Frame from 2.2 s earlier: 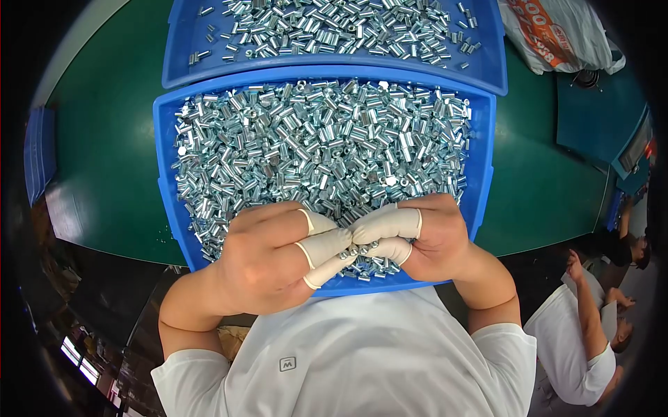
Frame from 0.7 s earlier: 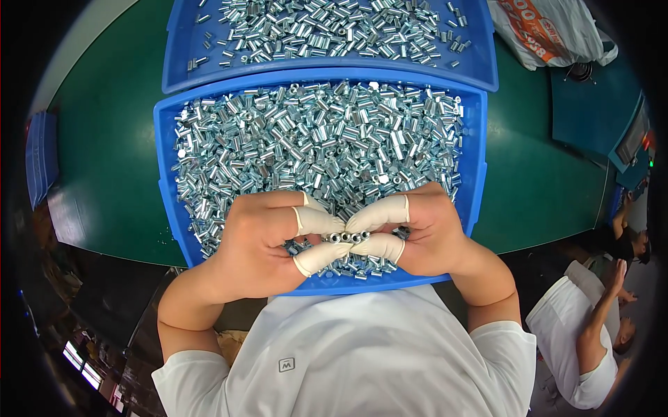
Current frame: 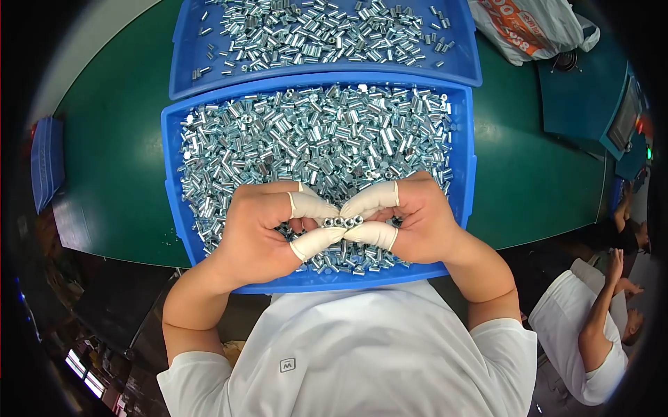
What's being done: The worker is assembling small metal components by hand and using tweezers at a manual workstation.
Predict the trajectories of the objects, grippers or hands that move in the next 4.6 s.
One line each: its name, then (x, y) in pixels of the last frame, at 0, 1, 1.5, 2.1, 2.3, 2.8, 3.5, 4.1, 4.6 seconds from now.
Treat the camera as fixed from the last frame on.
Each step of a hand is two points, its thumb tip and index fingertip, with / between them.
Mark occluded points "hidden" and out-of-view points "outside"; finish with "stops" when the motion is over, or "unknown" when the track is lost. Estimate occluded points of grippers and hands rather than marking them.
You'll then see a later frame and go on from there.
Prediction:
bunch of small silver metal sleeves: (343, 222) (341, 207) hidden hidden hidden hidden hidden hidden hidden
left hand: (336, 235)/(336, 216) (333, 217)/(335, 200) (231, 62)/(229, 49) (219, 144)/(221, 126) (223, 142)/(229, 121) (223, 146)/(221, 132) (207, 170)/(203, 162) (221, 151)/(214, 141) (211, 151)/(219, 139)
right hand: (350, 234)/(343, 216) (347, 220)/(342, 204) (291, 41)/(289, 34) (355, 133)/(346, 118) (329, 145)/(321, 131) (265, 122)/(256, 111) (284, 146)/(283, 135) (255, 154)/(252, 146) (252, 158)/(240, 150)

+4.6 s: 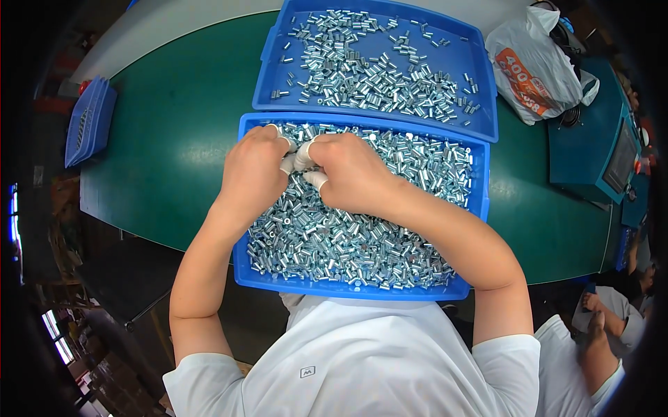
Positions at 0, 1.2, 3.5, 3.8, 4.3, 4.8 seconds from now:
left hand: (275, 162)/(284, 154) (280, 157)/(290, 153) (371, 248)/(377, 227) (374, 254)/(381, 231) (376, 256)/(379, 233) (378, 257)/(380, 237)
right hand: (313, 175)/(305, 166) (378, 205)/(374, 192) (382, 248)/(386, 228) (387, 246)/(389, 232) stops

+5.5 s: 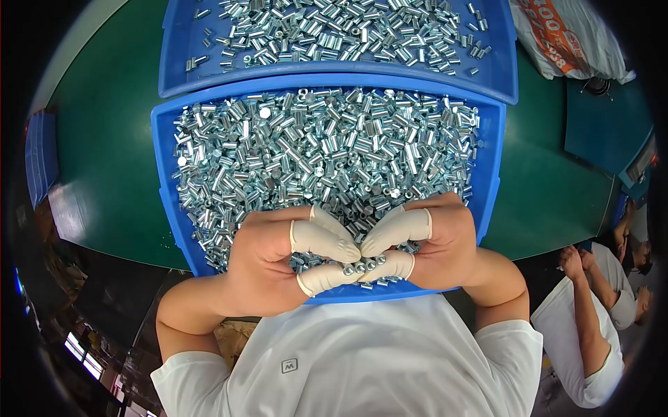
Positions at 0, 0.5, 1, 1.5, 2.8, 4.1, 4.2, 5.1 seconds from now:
bunch of small silver metal sleeves: (364, 265) (365, 263) (362, 249) (362, 244) hidden hidden hidden hidden
left hand: (353, 283)/(353, 257) (352, 279)/(353, 252) (348, 270)/(350, 242) (346, 263)/(349, 237) (225, 54)/(226, 38) (181, 141)/(187, 120) (189, 137)/(194, 114) (201, 133)/(196, 120)
right hand: (367, 265)/(365, 249) (364, 267)/(368, 247) (362, 261)/(365, 242) (359, 261)/(365, 239) (405, 42)/(410, 31) (247, 121)/(235, 120) (246, 121)/(233, 120) (241, 132)/(236, 125)

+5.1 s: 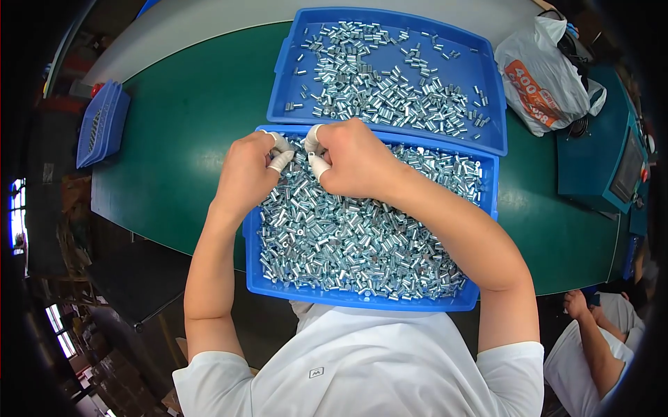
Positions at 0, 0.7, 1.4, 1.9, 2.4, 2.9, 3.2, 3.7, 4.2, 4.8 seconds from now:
left hand: (286, 157)/(285, 147) (283, 158)/(287, 149) (285, 161)/(289, 146) (281, 162)/(282, 153) (290, 159)/(295, 150) (294, 159)/(294, 149) (293, 159)/(294, 147) (296, 166)/(297, 156) (286, 187)/(293, 177) (306, 192)/(307, 180)
right hand: (321, 162)/(317, 157) (361, 187)/(357, 177) (369, 185)/(367, 173) (373, 182)/(369, 173) (376, 181)/(372, 171) (373, 182)/(372, 172) (374, 181)/(373, 172) (365, 181)/(366, 172) (331, 153)/(331, 147) (333, 153)/(328, 148)

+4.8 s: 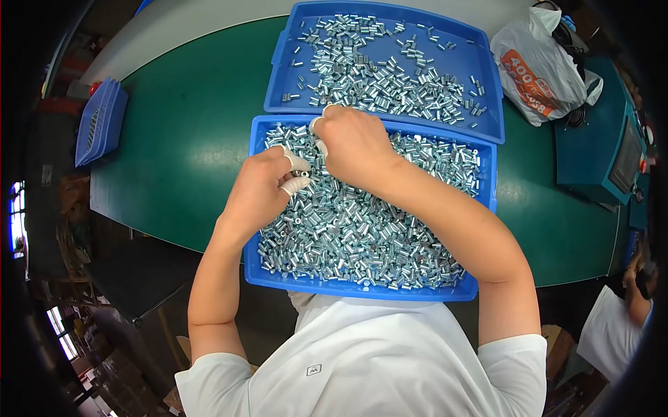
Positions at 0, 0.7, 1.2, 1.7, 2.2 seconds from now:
bunch of small silver metal sleeves: hidden (339, 176) (384, 199) (387, 202) (385, 217)
left hand: (304, 182)/(305, 169) (326, 186)/(329, 168) (378, 210)/(380, 188) (382, 211)/(387, 193) (378, 227)/(378, 210)
right hand: (330, 143)/(325, 138) (344, 181)/(340, 172) (389, 208)/(380, 195) (395, 211)/(387, 198) (392, 225)/(385, 210)

